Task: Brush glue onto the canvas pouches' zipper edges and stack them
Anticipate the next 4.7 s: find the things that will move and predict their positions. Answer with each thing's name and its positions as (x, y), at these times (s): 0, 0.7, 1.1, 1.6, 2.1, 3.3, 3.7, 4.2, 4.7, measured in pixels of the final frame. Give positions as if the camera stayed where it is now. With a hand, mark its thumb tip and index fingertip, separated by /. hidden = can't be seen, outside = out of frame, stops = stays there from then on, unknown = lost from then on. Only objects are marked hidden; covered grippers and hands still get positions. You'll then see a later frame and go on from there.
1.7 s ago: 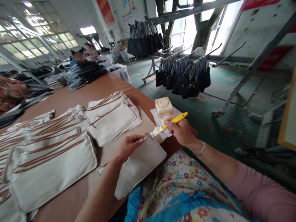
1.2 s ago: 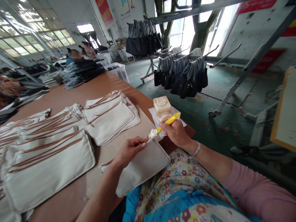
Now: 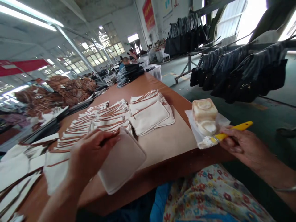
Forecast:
yellow-handled glue brush: (224, 135) (230, 136) (235, 136) (249, 120) (258, 127) (280, 111) (254, 129) (249, 138) (244, 138)
cream canvas zipper pouch: (120, 160) (116, 149) stops
cream canvas zipper pouch: (150, 117) (152, 113) (154, 112) (188, 154) (197, 171) (198, 152) (165, 157) (172, 161) (175, 161)
left hand: (121, 137)/(118, 135) (148, 109)/(146, 106) (158, 103)/(157, 104) (189, 132)/(190, 133) (199, 145)/(199, 147) (172, 111)/(181, 131) (154, 133)/(151, 137) (169, 136)/(168, 137) (175, 135)/(172, 136)

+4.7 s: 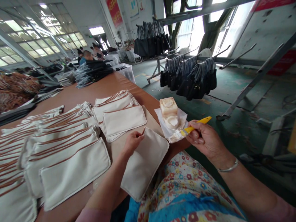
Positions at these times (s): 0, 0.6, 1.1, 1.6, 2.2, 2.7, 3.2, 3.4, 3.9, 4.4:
yellow-handled glue brush: (190, 129) (167, 120) (178, 113) (178, 118) (182, 131) (179, 133) (177, 135) (179, 135) (190, 131) (184, 121)
cream canvas zipper pouch: (145, 163) (151, 163) (154, 161) (155, 163) (92, 189) (82, 176) (66, 173) (62, 171) (55, 170) (55, 170)
cream canvas zipper pouch: (124, 121) (124, 121) (124, 121) (124, 121) (124, 121) (124, 121) (124, 121) (124, 121) (127, 121) (137, 137)
left hand: (144, 136)/(142, 138) (155, 141)/(155, 139) (158, 144)/(158, 143) (158, 148)/(158, 148) (75, 160)/(72, 158) (87, 153)/(84, 146) (69, 158)/(64, 155) (86, 133)/(83, 125) (136, 109)/(133, 108) (144, 128)/(144, 129)
right hand: (191, 125)/(196, 131) (165, 117)/(166, 120) (175, 111)/(176, 115) (176, 117)/(178, 117) (180, 126)/(183, 129) unknown

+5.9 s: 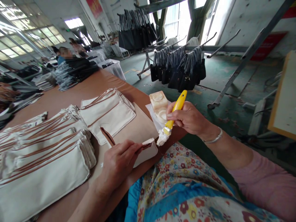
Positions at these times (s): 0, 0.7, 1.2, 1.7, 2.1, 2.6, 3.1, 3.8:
yellow-handled glue brush: (173, 118) (195, 103) (176, 116) (183, 110) (170, 110) (175, 119) (164, 117) (166, 115)
cream canvas zipper pouch: (140, 153) (125, 136) (132, 156) (124, 150) (113, 143) (134, 146) (141, 152) (143, 153)
left hand: (139, 149)/(142, 146) (122, 150)/(122, 146) (106, 157)/(107, 161) unknown
right hand: (165, 117)/(167, 119) (193, 98)/(194, 102) (175, 112)/(177, 115) (182, 108)/(183, 110) (168, 113)/(167, 113) (173, 122)/(171, 122) (161, 116)/(161, 117) (165, 113)/(166, 114)

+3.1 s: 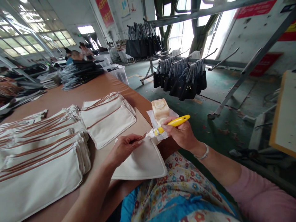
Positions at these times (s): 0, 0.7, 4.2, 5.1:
bundle of canvas pouches: (100, 101) (100, 101) (95, 97) (79, 55)
left hand: (143, 142)/(145, 140) (145, 152)/(147, 150) (90, 104)/(88, 109) (86, 61)/(74, 52)

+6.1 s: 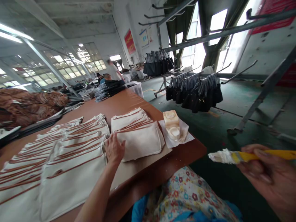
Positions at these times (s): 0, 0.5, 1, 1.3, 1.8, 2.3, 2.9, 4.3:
yellow-handled glue brush: (250, 156) (197, 131) (184, 129) (170, 130) (174, 130) (172, 134) (176, 140) (184, 127)
bundle of canvas pouches: (138, 139) (126, 133) stops
cream canvas zipper pouch: (140, 143) (137, 144) (138, 148) (140, 152) (144, 157) (149, 163) (148, 160) (140, 147)
left hand: (125, 140)/(119, 133) (149, 131)/(148, 130) (151, 136)/(150, 134) (152, 140)/(154, 140) (152, 147)/(155, 144) (156, 154)/(156, 155) (154, 154)/(155, 154) unknown
right hand: (249, 150)/(245, 151) (196, 129)/(197, 130) (181, 127)/(183, 129) (168, 128)/(168, 132) (173, 126)/(175, 130) (171, 131)/(174, 133) (174, 137)/(175, 138) (180, 128)/(180, 127)

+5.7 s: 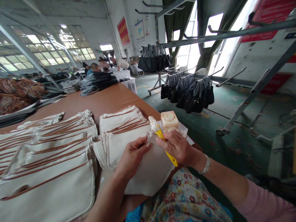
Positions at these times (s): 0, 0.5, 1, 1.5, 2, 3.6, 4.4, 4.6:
yellow-handled glue brush: (163, 141) (161, 154) (187, 142) (190, 147) (188, 172) (179, 175) hidden hidden
cream canvas zipper pouch: (147, 168) (147, 171) (156, 162) (159, 158) (158, 153) (156, 162) (34, 215) outside
left hand: (153, 145)/(156, 139) (153, 151)/(157, 146) (151, 161)/(155, 157) (156, 165)/(159, 163) (155, 164)/(157, 164) (153, 170)/(156, 168) (4, 189)/(5, 191) (57, 184)/(55, 183)
right hand: (163, 148)/(154, 143) (164, 156)/(157, 152) (191, 145)/(186, 142) (193, 147)/(190, 145) (186, 175)/(182, 170) (186, 190)/(178, 187) unknown

